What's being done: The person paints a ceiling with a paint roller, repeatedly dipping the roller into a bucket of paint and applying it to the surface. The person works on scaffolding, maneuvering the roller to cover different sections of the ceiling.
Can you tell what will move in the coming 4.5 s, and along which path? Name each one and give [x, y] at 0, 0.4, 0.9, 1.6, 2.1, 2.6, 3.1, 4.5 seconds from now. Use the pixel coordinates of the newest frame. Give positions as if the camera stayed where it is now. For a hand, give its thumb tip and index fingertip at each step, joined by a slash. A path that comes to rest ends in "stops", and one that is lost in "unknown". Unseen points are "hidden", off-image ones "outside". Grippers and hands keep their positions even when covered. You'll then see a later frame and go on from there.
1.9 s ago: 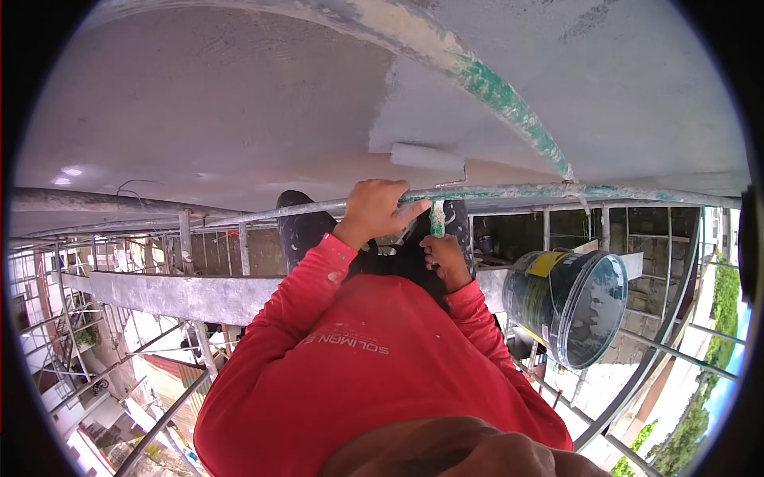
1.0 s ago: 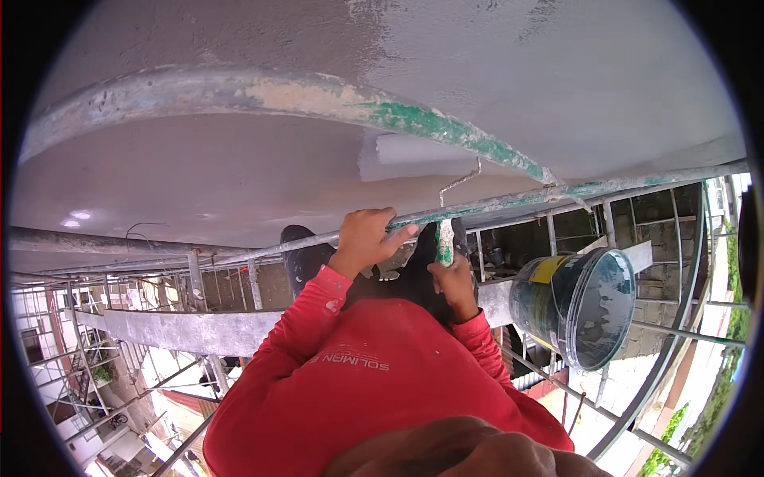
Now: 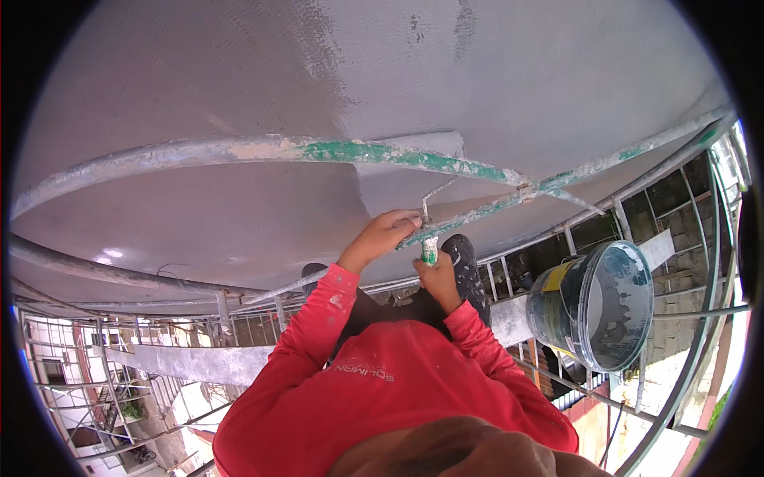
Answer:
paint roller with green handle: [432, 193] [442, 140] [444, 89] outside hidden hidden hidden hidden
left hand: [418, 220]/[420, 220] [440, 190]/[437, 199] [443, 136]/[434, 149] [479, 58]/[464, 95] [429, 229]/[421, 223] [450, 237]/[443, 227] [450, 236]/[440, 227] [449, 235]/[431, 231]
right hand: [417, 262]/[421, 264] [421, 216]/[428, 206] [481, 235]/[492, 228] [465, 93]/[503, 52] outside unknown

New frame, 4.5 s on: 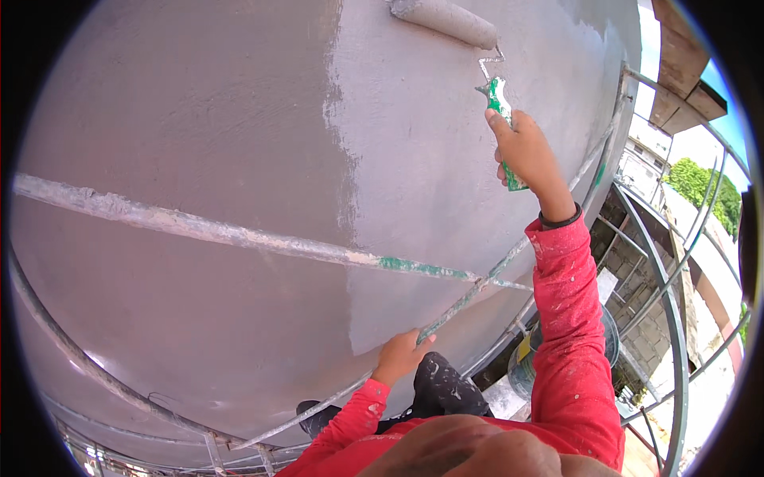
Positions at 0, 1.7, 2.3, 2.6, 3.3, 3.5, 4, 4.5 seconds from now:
paint roller with green handle: [483, 64] [472, 230] [480, 195] [486, 151] [476, 253] [537, 272] [481, 365] [449, 288]
left hand: [434, 338]/[417, 342] [432, 338]/[417, 338] [434, 338]/[417, 343] [432, 338]/[415, 344] [431, 339]/[416, 339] [430, 340]/[414, 342] [426, 343]/[409, 345] [420, 346]/[405, 347]
right hand: [491, 115]/[505, 139] [491, 279]/[504, 290] [492, 247]/[506, 257] [495, 216]/[508, 234] [497, 304]/[507, 305] [516, 330]/[520, 322] [493, 408]/[498, 405] [441, 331]/[444, 328]

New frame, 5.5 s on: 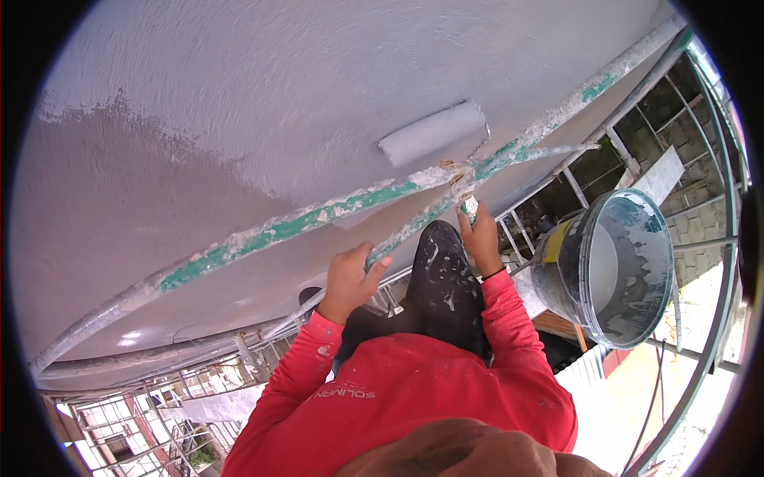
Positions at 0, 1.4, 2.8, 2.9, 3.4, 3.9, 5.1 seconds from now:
paint roller with green handle: [461, 163] [471, 156] [466, 174] [463, 190] [456, 201] [463, 185] [631, 277]
right hand: [459, 211]/[471, 210] [459, 204]/[471, 206] [463, 217]/[474, 210] [464, 229]/[476, 224] [469, 239]/[481, 240] [473, 249]/[483, 251] [635, 310]/[631, 323]

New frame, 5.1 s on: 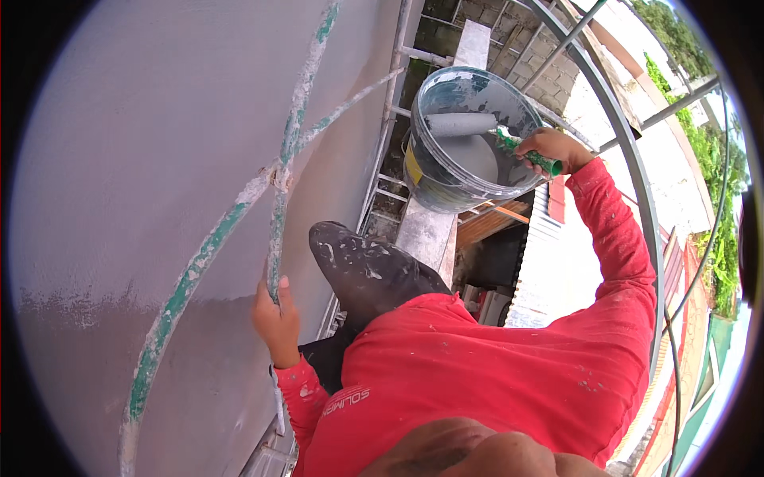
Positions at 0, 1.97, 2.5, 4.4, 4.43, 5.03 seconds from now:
left hand: [282, 277]/[279, 292] [282, 278]/[275, 293] [283, 278]/[278, 290] [143, 364]/[144, 323] [128, 368]/[127, 323] unknown
right hand: [518, 150]/[524, 161] [504, 149]/[509, 158] [538, 172]/[544, 168] [142, 386]/[101, 341] [137, 391]/[98, 350] unknown

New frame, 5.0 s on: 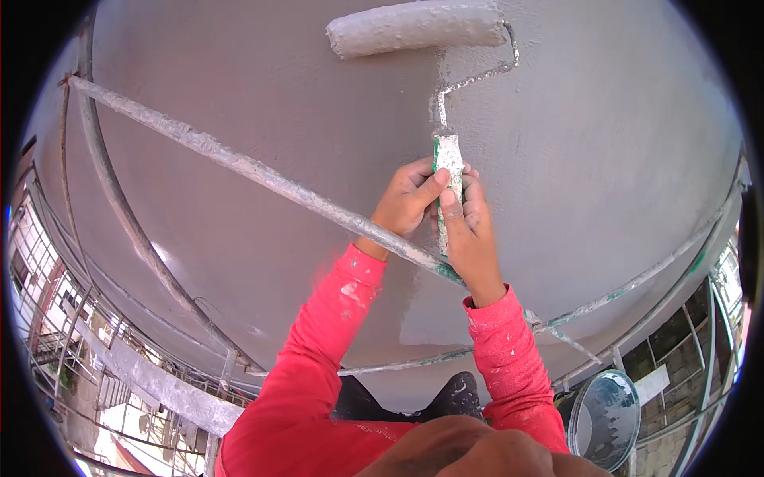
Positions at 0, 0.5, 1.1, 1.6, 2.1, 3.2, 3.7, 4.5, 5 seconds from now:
paint roller with green handle: [443, 95] [418, 40] outside outside [416, 55] [402, 245] [403, 301] [397, 355] [391, 365]
left hand: [444, 167]/[462, 167] [348, 126]/[400, 130] [252, 169]/[283, 185] [241, 177]/[286, 183] [341, 139]/[376, 135] [401, 261]/[411, 270] [400, 326]/[406, 330] [382, 379]/[368, 375] [378, 378]/[370, 375]
right hand: [448, 189]/[441, 176] [423, 124]/[402, 133] outside outside [414, 62]/[403, 84] [498, 359]/[499, 352] [416, 363]/[416, 357] [378, 399]/[380, 401] [381, 399]/[383, 403]

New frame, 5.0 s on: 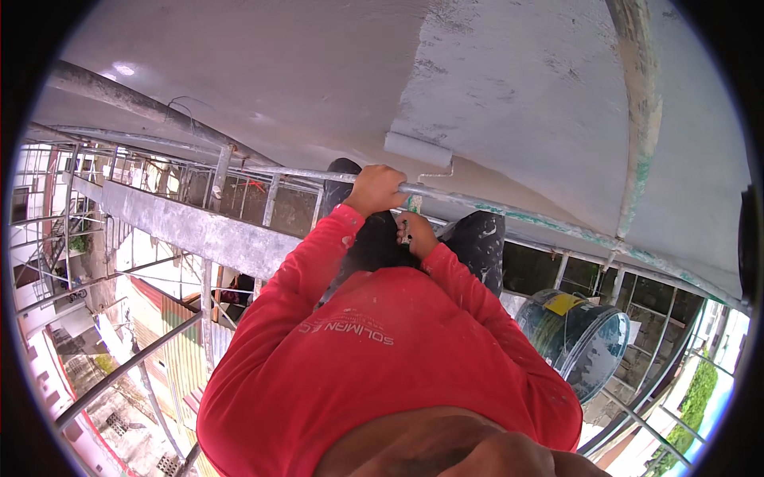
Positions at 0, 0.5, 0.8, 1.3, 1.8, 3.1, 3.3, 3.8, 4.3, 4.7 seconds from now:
paint roller with green handle: [421, 175] [425, 175] [434, 184] [449, 181] [446, 180] [484, 176] [474, 179] [455, 182] [456, 168] [431, 178]
left hand: [405, 194]/[395, 187] [403, 194]/[394, 188] [401, 194]/[392, 189] [402, 195]/[395, 186] [400, 195]/[392, 188] [406, 195]/[398, 188] [406, 193]/[398, 188] [403, 194]/[393, 187] [421, 210]/[397, 191] [421, 207]/[396, 189]
right hand: [399, 216]/[401, 220] [403, 218]/[404, 222] [413, 228]/[415, 232] [424, 225]/[425, 230] [421, 226]/[421, 231] [444, 234]/[450, 238] [436, 233]/[440, 236] [428, 233]/[429, 237] [416, 217]/[419, 221] [409, 225]/[409, 230]

